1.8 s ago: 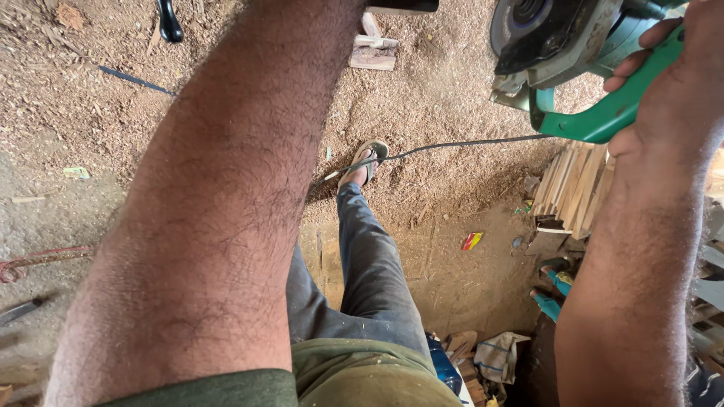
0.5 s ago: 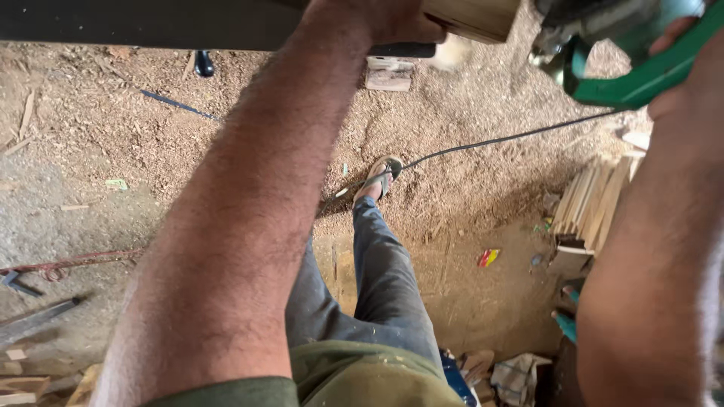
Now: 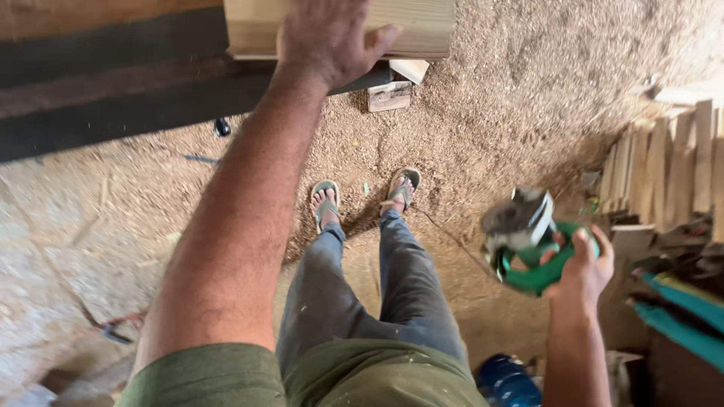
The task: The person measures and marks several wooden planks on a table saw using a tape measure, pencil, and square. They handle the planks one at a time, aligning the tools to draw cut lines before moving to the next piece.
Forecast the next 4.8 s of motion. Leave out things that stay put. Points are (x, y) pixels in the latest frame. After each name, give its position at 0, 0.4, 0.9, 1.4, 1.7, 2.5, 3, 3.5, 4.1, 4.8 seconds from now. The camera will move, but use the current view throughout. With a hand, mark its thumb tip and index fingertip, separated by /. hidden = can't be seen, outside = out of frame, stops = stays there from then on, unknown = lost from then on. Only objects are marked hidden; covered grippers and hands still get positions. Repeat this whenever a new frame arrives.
green handheld circular saw: (529, 240) (524, 298) (542, 307) (554, 281) (551, 263) (515, 233) (503, 270) (485, 287) (500, 264) (502, 252)
short light wooden planks: (386, 46) (362, 50) (325, 58) (270, 194) (266, 220) (183, 148) (158, 64) (110, 40) (137, 58) (166, 8)
right hand: (580, 230)/(589, 226) (572, 307)/(577, 303) (598, 318)/(583, 310) (617, 281)/(591, 278) (614, 259)/(587, 259) (569, 238)/(547, 238) (547, 292)/(524, 285) (525, 317)/(505, 308) (544, 293)/(524, 288) (549, 273)/(528, 270)

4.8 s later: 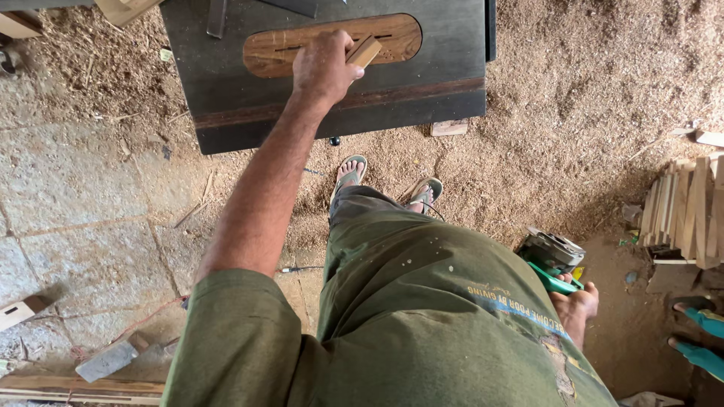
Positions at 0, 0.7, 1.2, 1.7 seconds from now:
short light wooden planks: (348, 63) (335, 88) (336, 91) (344, 105)
left hand: (365, 72)/(351, 48) (365, 67)/(350, 45) (368, 69)/(353, 51) (390, 105)/(349, 62)

